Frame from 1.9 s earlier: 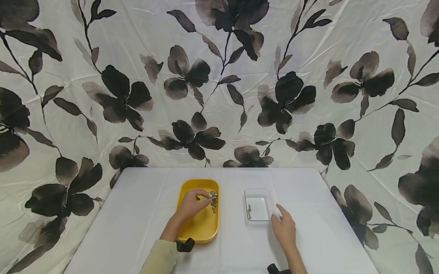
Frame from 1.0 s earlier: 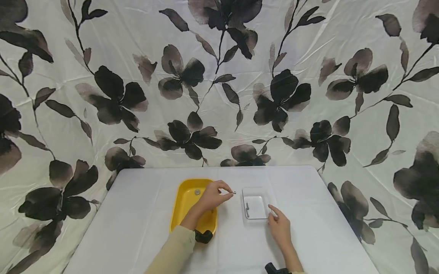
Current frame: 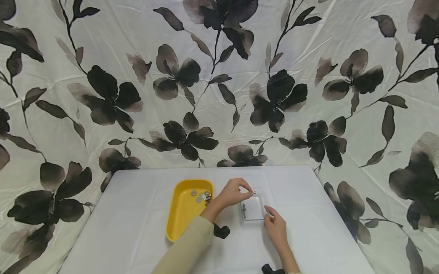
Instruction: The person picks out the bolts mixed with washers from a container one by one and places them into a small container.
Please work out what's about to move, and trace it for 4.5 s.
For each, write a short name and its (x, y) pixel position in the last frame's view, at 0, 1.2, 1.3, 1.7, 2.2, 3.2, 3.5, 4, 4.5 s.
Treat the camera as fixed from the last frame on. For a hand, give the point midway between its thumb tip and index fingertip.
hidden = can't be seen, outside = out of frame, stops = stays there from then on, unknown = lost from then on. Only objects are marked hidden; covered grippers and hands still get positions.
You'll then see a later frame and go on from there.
small silver bolt: (254, 193) (259, 196) (259, 197) (246, 213) stops
left hand: (246, 192) (251, 195) (251, 196) (251, 196) (240, 199) (194, 201) (193, 200) (193, 198) (195, 195)
right hand: (259, 209) (259, 208) (259, 209) (258, 208) (259, 209) (262, 207) (249, 204) (220, 206) (204, 213)

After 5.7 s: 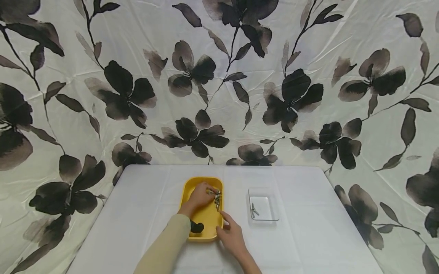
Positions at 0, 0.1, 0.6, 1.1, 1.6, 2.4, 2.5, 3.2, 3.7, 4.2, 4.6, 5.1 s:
thick silver bolt: hidden hidden hidden (216, 192) (218, 189) (218, 188) (218, 188) (221, 190) (229, 189) (241, 186) (249, 188) (259, 188)
left hand: (210, 193) (210, 193) (212, 193) (211, 193) (212, 190) (211, 188) (211, 188) (214, 189) (222, 189) (233, 186) (240, 186) (250, 188)
right hand: (212, 216) (212, 216) (212, 217) (213, 217) (212, 217) (212, 215) (213, 214) (244, 199) (268, 199) (268, 205) stops

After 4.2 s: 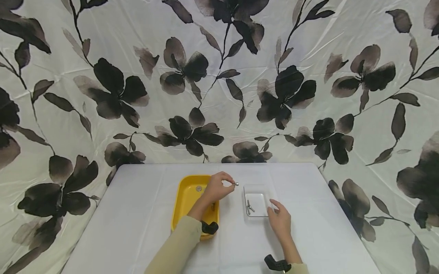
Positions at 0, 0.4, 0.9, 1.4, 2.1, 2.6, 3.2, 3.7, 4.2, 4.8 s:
thick silver bolt: (236, 184) (244, 185) (254, 186) (262, 190) (268, 193) (256, 206) stops
left hand: (228, 184) (235, 184) (245, 186) (253, 190) (260, 193) (259, 194) (242, 194) (218, 190) (203, 188) (202, 193)
right hand: (263, 202) (262, 203) (263, 204) (261, 204) (262, 204) (263, 204) (263, 205) (258, 197) (222, 201) (209, 211)

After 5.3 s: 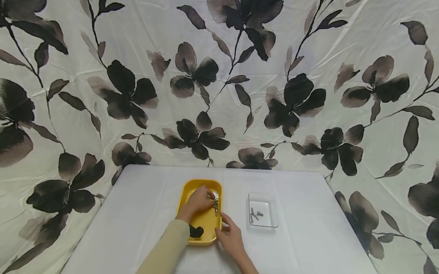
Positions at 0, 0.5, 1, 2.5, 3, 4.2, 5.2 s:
small silver bolt: hidden hidden (218, 194) (231, 187) (242, 189) (281, 197) (278, 201)
left hand: (208, 199) (210, 199) (208, 199) (218, 188) (226, 189) (251, 199) (256, 201)
right hand: (211, 217) (212, 219) (212, 219) (212, 216) (215, 216) (270, 208) (267, 212)

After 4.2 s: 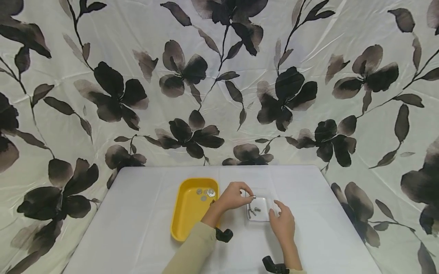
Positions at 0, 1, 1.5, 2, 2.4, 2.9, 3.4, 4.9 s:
small silver bolt: (254, 197) (256, 201) (260, 199) (240, 202) stops
left hand: (246, 196) (252, 198) (256, 199) (257, 200) (255, 201) (239, 197) (217, 195) (206, 204)
right hand: (266, 204) (264, 208) (264, 207) (264, 207) (264, 207) (263, 206) (260, 197) (206, 217)

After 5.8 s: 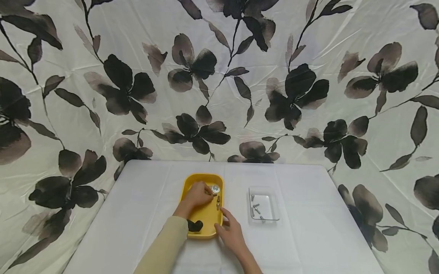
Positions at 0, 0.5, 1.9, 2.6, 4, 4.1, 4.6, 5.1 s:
long silver bolt: (215, 196) (217, 191) (225, 188) (245, 188) (267, 194) (269, 195) (271, 196) (257, 211)
left hand: (207, 195) (209, 190) (218, 188) (237, 187) (259, 192) (259, 193) (262, 194) (261, 197)
right hand: (211, 214) (212, 213) (219, 209) (258, 200) (269, 207) stops

